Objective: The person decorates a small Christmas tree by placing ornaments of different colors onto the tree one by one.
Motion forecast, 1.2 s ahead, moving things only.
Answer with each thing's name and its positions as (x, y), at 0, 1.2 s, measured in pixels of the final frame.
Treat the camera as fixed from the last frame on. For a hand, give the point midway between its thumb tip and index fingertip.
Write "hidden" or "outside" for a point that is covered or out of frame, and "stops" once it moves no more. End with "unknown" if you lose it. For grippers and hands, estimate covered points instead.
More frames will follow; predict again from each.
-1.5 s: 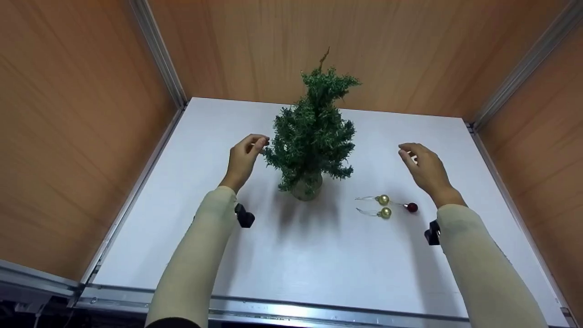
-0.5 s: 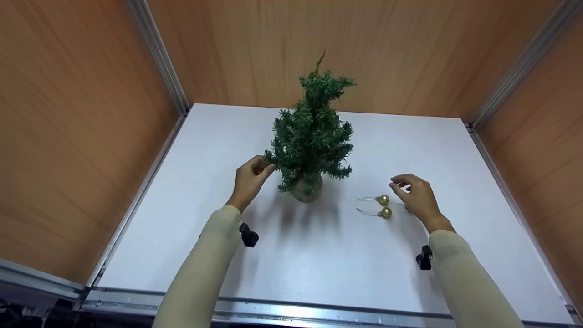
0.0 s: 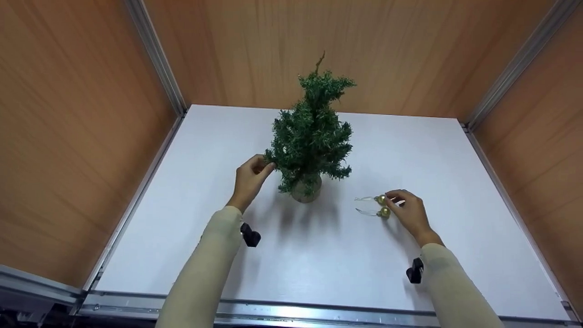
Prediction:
right hand: (381, 198) (381, 210)

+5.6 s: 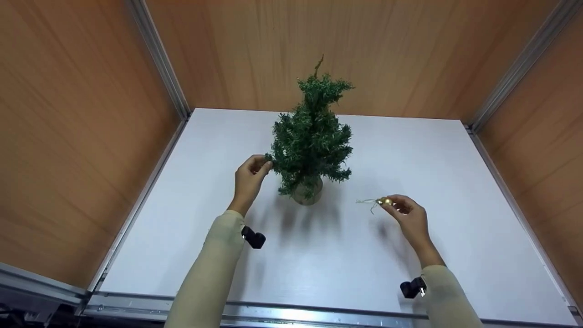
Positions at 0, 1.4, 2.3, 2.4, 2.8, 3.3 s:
gold ball ornament: (387, 202) (382, 188) (379, 183) (378, 182) (376, 180) (370, 179)
right hand: (381, 202) (377, 187) (374, 182) (373, 181) (370, 178) (364, 177)

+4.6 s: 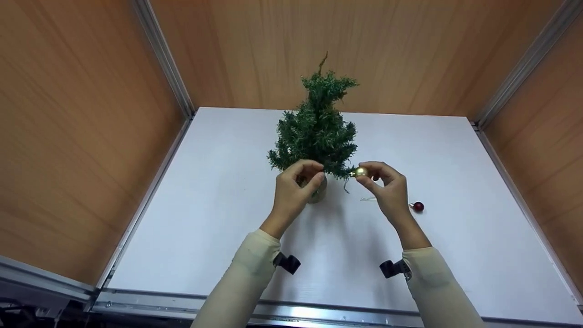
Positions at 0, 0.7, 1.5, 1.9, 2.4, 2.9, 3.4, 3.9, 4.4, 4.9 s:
gold ball ornament: (360, 172) (354, 176) (351, 180) (350, 182) (347, 189) (340, 196) (331, 199) (328, 200) (330, 199) (333, 188)
left hand: (318, 170) (337, 182) (334, 182) (331, 178) (329, 175) (328, 176) (330, 179) (329, 180) (327, 179) (324, 169)
right hand: (355, 172) (349, 174) (346, 178) (345, 181) (342, 187) (334, 197) (326, 200) (328, 188) (326, 183) (329, 172)

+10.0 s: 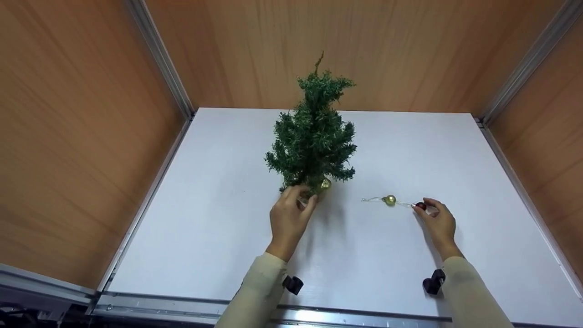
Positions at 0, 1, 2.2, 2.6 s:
left hand: (308, 194) (304, 192) (297, 188) (295, 187)

